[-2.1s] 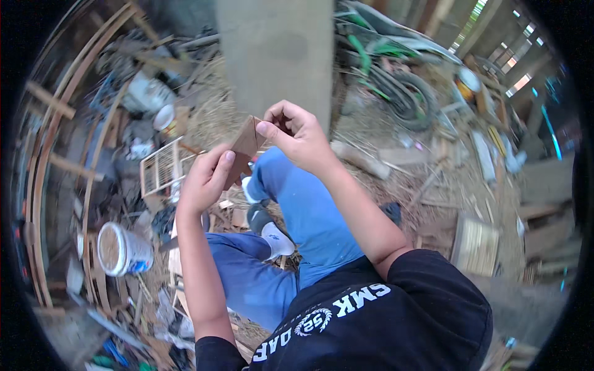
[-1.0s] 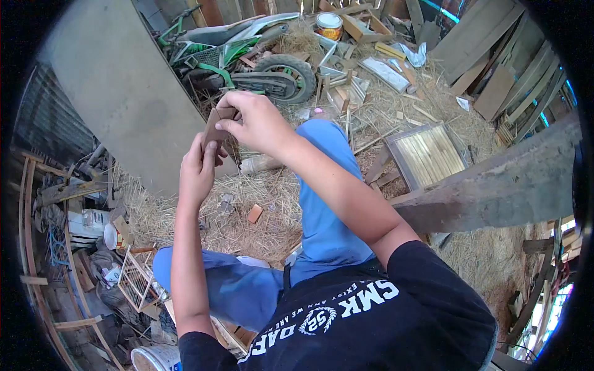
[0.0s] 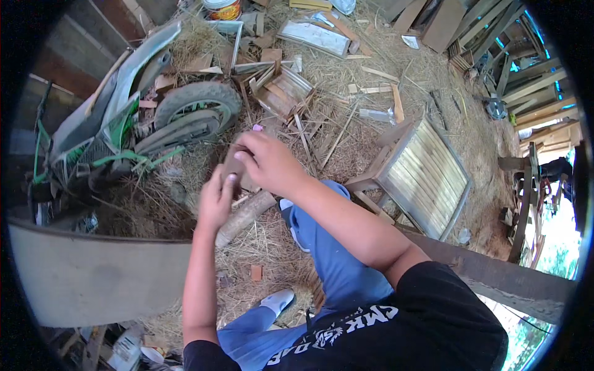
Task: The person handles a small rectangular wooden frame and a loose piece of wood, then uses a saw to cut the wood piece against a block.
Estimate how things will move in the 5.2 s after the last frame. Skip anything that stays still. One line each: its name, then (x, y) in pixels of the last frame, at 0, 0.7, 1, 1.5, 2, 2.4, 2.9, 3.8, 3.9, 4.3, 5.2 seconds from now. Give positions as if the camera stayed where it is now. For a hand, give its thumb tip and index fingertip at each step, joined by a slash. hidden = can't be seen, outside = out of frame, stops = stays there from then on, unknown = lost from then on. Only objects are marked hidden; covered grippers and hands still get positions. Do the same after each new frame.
small flat brown wood piece: (236, 163) (276, 167) (285, 153) (247, 131) (166, 110) (154, 74) (256, 11) (450, 6) (454, 7) (458, 17) (512, 72)
left hand: (234, 173)/(234, 172) (277, 166)/(266, 175) (277, 150)/(271, 157) (241, 126)/(247, 132) (158, 105)/(167, 113) (164, 62)/(161, 87) (259, 1)/(253, 31) outside/(446, 5) (454, 1)/(451, 5) (460, 15)/(457, 17) (512, 69)/(510, 71)
right hand: (241, 155)/(244, 148) (342, 169)/(340, 168) (374, 182)/(372, 181) (385, 190)/(380, 188) (400, 187)/(394, 186) (422, 155)/(416, 152) (451, 170)/(446, 173) (468, 162)/(462, 168) (472, 158)/(465, 164) (489, 139)/(483, 142) (525, 150)/(521, 151)

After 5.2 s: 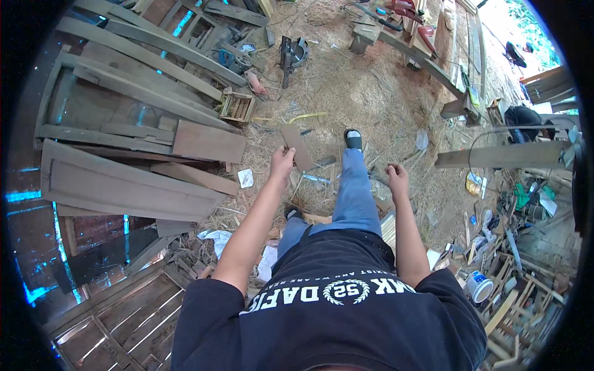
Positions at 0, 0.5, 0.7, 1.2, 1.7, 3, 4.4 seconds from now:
small flat brown wood piece: (297, 147) (348, 68) (353, 53) (365, 45) (355, 69) (255, 211) (338, 181)
machete with black handle: (379, 19) (379, 19) (379, 19) (376, 17) (374, 23) (216, 141) (278, 203)
left hand: (294, 148)/(295, 146) (345, 69)/(345, 71) (351, 53)/(353, 55) (362, 44)/(363, 47) (353, 68)/(353, 70) (253, 212)/(250, 212) (347, 181)/(345, 189)
right hand: (389, 165)/(387, 163) (391, 89)/(391, 88) (388, 63)/(388, 61) (385, 33)/(389, 26) (384, 39)/(386, 36) (262, 152)/(265, 146) (321, 179)/(306, 176)

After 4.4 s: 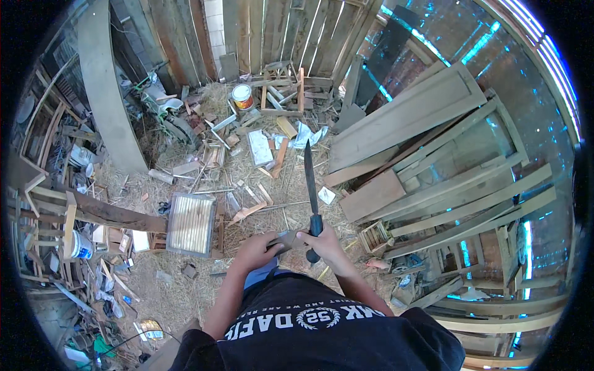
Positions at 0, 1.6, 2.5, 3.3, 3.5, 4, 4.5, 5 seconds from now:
small flat brown wood piece: (285, 241) (215, 96) (144, 142) (111, 195) (112, 198) (90, 215) (68, 215) (64, 241)
machete with black handle: (312, 197) (226, 65) (181, 78) (100, 119) (94, 129) (70, 148) (55, 170) (64, 189)
left hand: (281, 246)/(276, 241) (212, 99)/(208, 103) (134, 141)/(144, 142) (103, 202)/(107, 198) (104, 207)/(108, 201) (86, 222)/(88, 220) (64, 222)/(66, 218) (61, 247)/(63, 241)
right hand: (297, 233)/(306, 227) (224, 86)/(228, 86) (186, 88)/(190, 89) (112, 126)/(115, 125) (105, 135)/(107, 133) (80, 151)/(82, 149) (66, 170)/(68, 169) (74, 189)/(76, 187)

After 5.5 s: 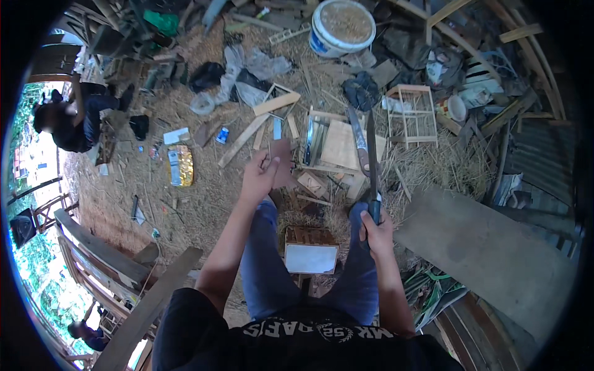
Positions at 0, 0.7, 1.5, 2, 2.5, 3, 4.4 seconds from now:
small flat brown wood piece: (280, 163) (309, 161) (331, 159) (339, 147) stops
machete with black handle: (373, 174) (357, 144) (366, 155) (351, 145) (348, 145) (351, 142) (346, 142)
left hand: (278, 156)/(278, 153) (306, 160)/(302, 157) (329, 155)/(328, 151) (338, 144)/(337, 141) stops
right hand: (363, 210)/(365, 211) (351, 170)/(354, 167) (360, 178)/(357, 181) (350, 171)/(350, 173) (347, 171)/(348, 172) (348, 171)/(350, 172) (347, 164)/(347, 168)

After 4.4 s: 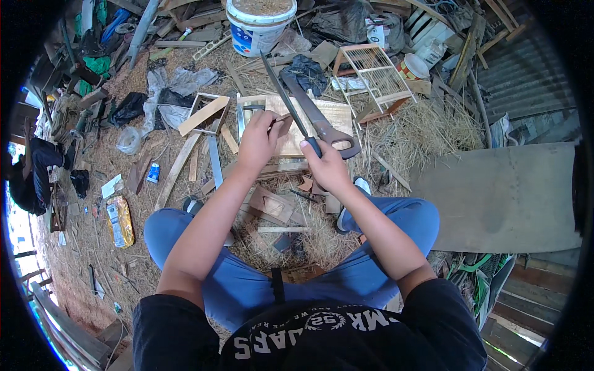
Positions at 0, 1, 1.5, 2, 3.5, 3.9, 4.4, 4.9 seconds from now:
machete with black handle: (291, 111) (295, 114) (294, 115) (295, 116) (305, 104) (320, 97) (296, 107) (289, 112)
right hand: (303, 144)/(308, 155) (306, 152)/(309, 165) (305, 155)/(308, 166) (305, 153)/(308, 166) (318, 131)/(313, 150) (330, 126)/(326, 144) (307, 141)/(310, 154) (301, 147)/(303, 159)

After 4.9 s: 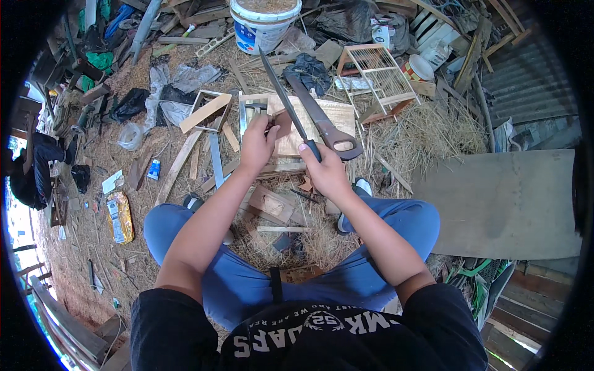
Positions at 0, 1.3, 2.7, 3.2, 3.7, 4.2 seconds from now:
small flat brown wood piece: (280, 124) (286, 114) (282, 121) (280, 123) (268, 126) (258, 143)
machete with black handle: (291, 111) (292, 104) (293, 111) (286, 117) (294, 115) (286, 134)
left hand: (278, 127)/(271, 123) (283, 122)/(277, 118) (275, 127)/(276, 122) (277, 128)/(274, 125) (277, 136)/(270, 136) (262, 153)/(256, 152)
right hand: (302, 147)/(304, 160) (303, 146)/(307, 157) (303, 148)/(306, 157) (299, 145)/(303, 157) (299, 150)/(308, 165) (291, 168)/(299, 179)

